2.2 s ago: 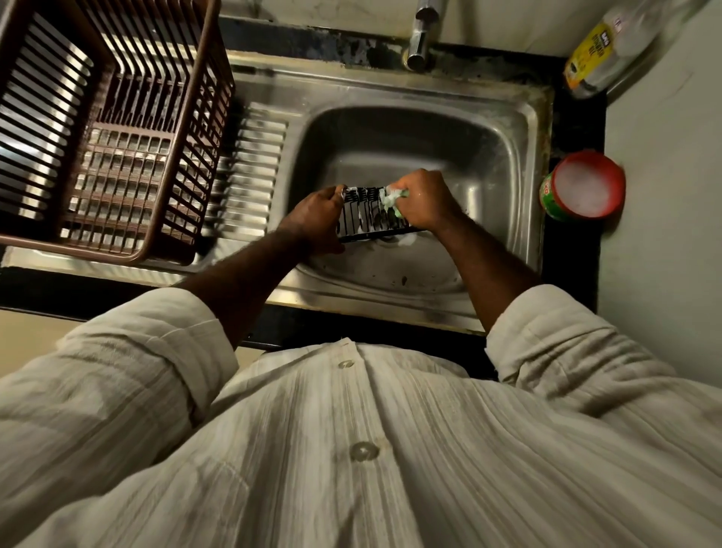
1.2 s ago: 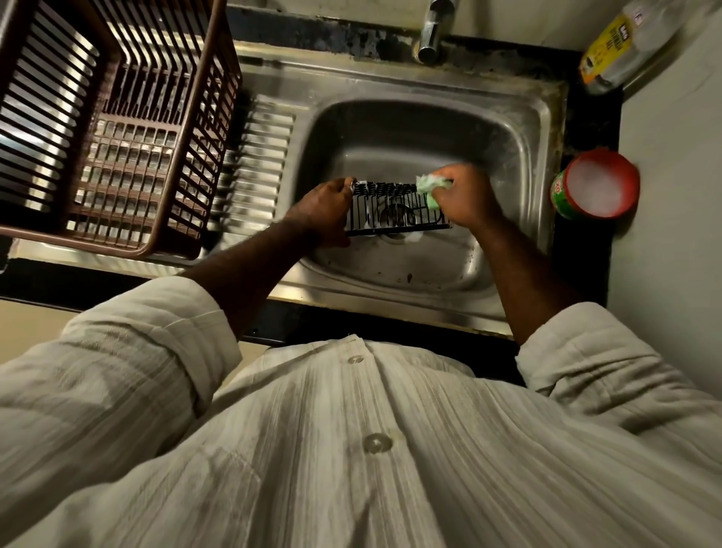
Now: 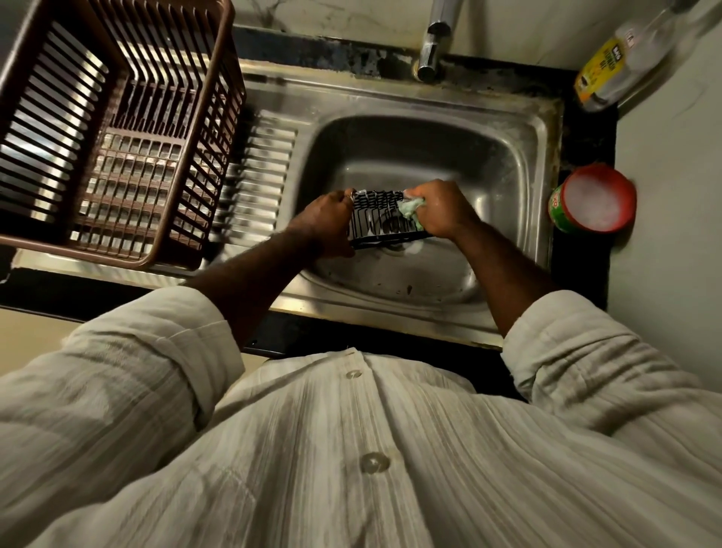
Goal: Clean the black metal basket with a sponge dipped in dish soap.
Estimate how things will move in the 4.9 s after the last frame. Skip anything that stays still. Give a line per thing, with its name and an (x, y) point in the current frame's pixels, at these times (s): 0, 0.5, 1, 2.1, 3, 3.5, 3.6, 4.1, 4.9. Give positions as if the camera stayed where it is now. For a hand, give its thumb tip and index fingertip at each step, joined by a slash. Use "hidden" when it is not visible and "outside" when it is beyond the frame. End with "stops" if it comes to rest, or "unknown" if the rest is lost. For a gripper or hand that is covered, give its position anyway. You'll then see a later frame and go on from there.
green soapy sponge: (411, 209) (440, 209) (420, 197) (433, 229) (431, 234) (429, 227) (433, 237) (438, 202) (438, 210)
right hand: (424, 209)/(409, 195) (435, 215)/(441, 198) (433, 208)/(419, 197) (432, 231)/(425, 228) (429, 234)/(430, 239) (426, 226)/(427, 225) (429, 236)/(429, 233) (441, 205)/(438, 201) (441, 211)/(437, 207)

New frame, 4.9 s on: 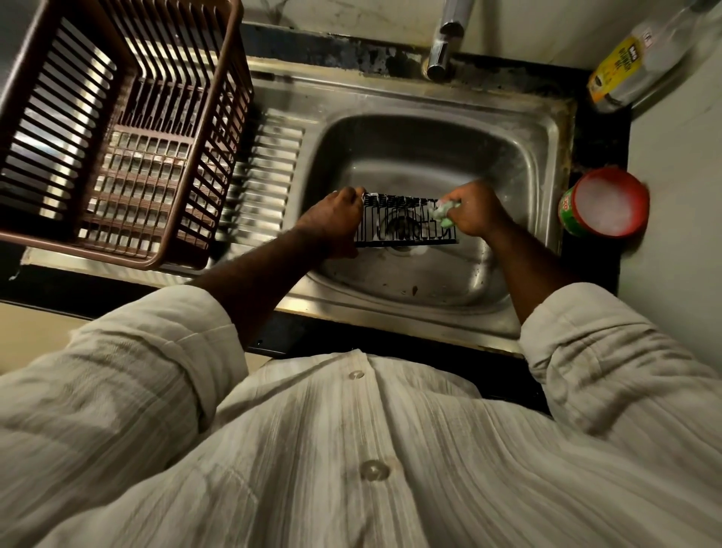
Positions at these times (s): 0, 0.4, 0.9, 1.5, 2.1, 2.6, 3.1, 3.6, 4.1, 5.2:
green soapy sponge: (444, 211) (457, 233) (449, 216) (449, 212) (449, 210) (452, 204) (452, 210) (458, 218) (459, 221) (457, 207)
left hand: (356, 257)/(356, 189) (354, 257)/(359, 190) (356, 257)/(358, 190) (356, 255)/(359, 191) (359, 254)/(362, 190) (363, 252)/(364, 190) (367, 241)/(372, 185) (369, 240)/(373, 185) (366, 240)/(371, 185) (365, 241)/(362, 187)
right hand: (447, 213)/(444, 208) (458, 232)/(458, 231) (460, 224)/(448, 214) (453, 215)/(447, 220) (451, 215)/(449, 219) (460, 212)/(456, 214) (455, 217)/(452, 213) (456, 224)/(457, 223) (454, 221)/(467, 233) (465, 215)/(460, 208)

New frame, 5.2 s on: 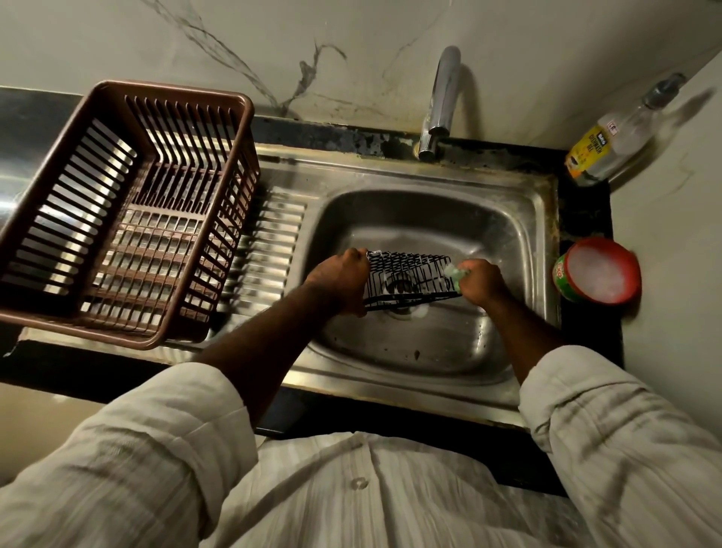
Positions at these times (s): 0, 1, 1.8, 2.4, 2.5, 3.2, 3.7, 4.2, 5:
black wire basket: (408, 279) (415, 272) (434, 286) (429, 290) (429, 290) (413, 281) stops
green soapy sponge: (455, 273) (475, 259) (483, 275) (438, 287) (435, 286) (416, 276) (472, 288) (438, 312) (434, 304)
left hand: (365, 312)/(362, 258) (364, 315)/(357, 251) (366, 336)/(355, 277) (378, 332)/(369, 274) (381, 329)/(374, 281) (406, 292)/(415, 300) (411, 293)/(412, 293) (414, 292)/(411, 289) (406, 267)/(401, 289)
right hand: (463, 281)/(457, 274) (481, 257)/(469, 246) (470, 277)/(478, 260) (436, 295)/(439, 273) (434, 296)/(435, 274) (412, 280)/(407, 272) (471, 287)/(485, 271) (437, 322)/(447, 301) (431, 312)/(435, 293)

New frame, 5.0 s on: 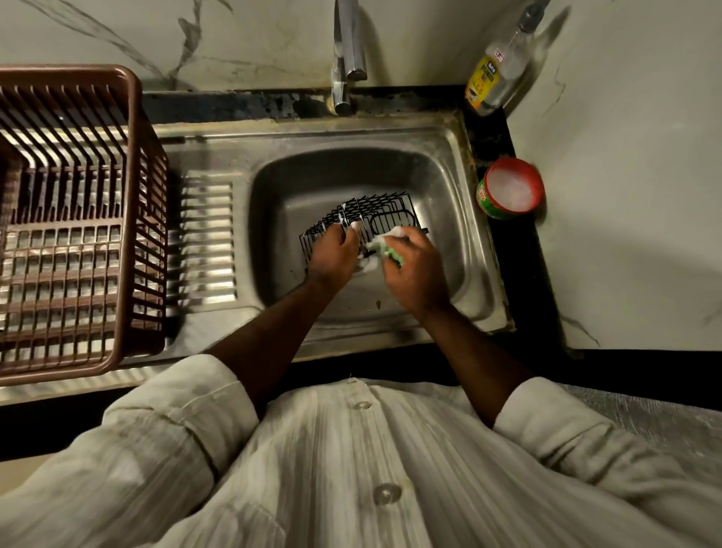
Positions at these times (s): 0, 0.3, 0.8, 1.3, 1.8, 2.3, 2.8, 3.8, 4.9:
green soapy sponge: (387, 247) (423, 234) (405, 237) (386, 233) (360, 206) (365, 217) (369, 207) (382, 213) (389, 225)
left hand: (352, 220)/(352, 243) (350, 222)/(348, 238) (343, 221)/(340, 238) (349, 219)/(348, 240) (384, 256)/(341, 206) (378, 257)/(339, 206) (387, 255)/(342, 207) (380, 252)/(344, 208) (361, 257)/(337, 211)
right hand: (386, 255)/(385, 238) (420, 239)/(422, 227) (405, 245)/(409, 227) (383, 234)/(392, 217) (373, 210)/(362, 203) (370, 221)/(370, 214) (377, 210)/(371, 195) (386, 218)/(383, 197) (390, 225)/(393, 217)

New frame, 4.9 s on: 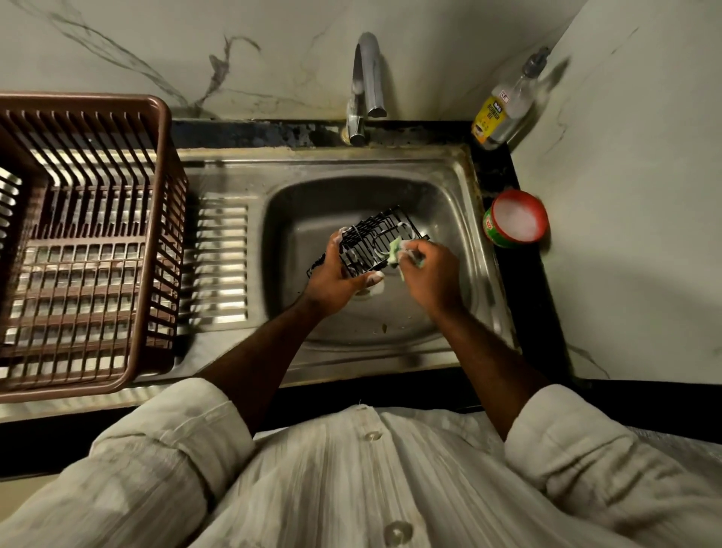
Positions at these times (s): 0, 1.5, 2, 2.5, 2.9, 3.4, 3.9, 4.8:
green soapy sponge: (400, 252) (360, 227) (386, 212) (374, 222) (400, 219) (391, 221) (396, 222) (389, 211)
left hand: (372, 282)/(349, 237) (386, 276)/(352, 230) (382, 278)/(348, 233) (387, 276)/(355, 231) (390, 276)/(360, 232) (388, 279)/(356, 233) (390, 278)/(362, 232) (383, 278)/(351, 233)
right hand: (401, 252)/(404, 244) (362, 222)/(364, 228) (392, 208)/(396, 204) (374, 221)/(379, 225) (398, 221)/(397, 215) (391, 220)/(395, 228) (395, 226)/(398, 223) (395, 211)/(395, 213)

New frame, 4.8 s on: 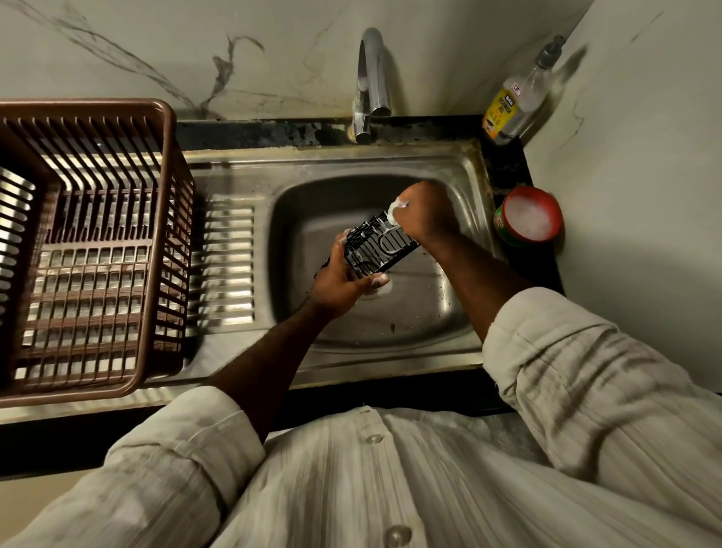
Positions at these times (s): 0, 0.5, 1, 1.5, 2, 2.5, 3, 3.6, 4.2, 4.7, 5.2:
black wire basket: (370, 246) (382, 245) (382, 243) (374, 243) (368, 247) (371, 258) (362, 274) (362, 280) (346, 285) (344, 278) (346, 285)
green soapy sponge: (396, 210) (440, 195) (410, 208) (422, 224) (418, 232) (410, 247) (389, 280) (413, 285) (377, 266) (377, 265) (335, 263)
left hand: (389, 280)/(357, 233) (389, 281)/(365, 233) (389, 279)/(363, 234) (379, 282)/(354, 236) (388, 277)/(380, 248) (379, 275)/(383, 258) (367, 304)/(366, 288) (370, 319)/(357, 311) (361, 319)/(339, 283) (340, 313)/(320, 281) (340, 316)/(318, 288)
right hand: (402, 210)/(402, 212) (440, 194)/(445, 188) (406, 208)/(413, 203) (420, 225)/(414, 220) (418, 235)/(413, 228) (408, 250)/(409, 239) (388, 282)/(387, 268) (411, 283)/(413, 274) (382, 271)/(372, 250) (377, 276)/(371, 253) (351, 268)/(330, 256)

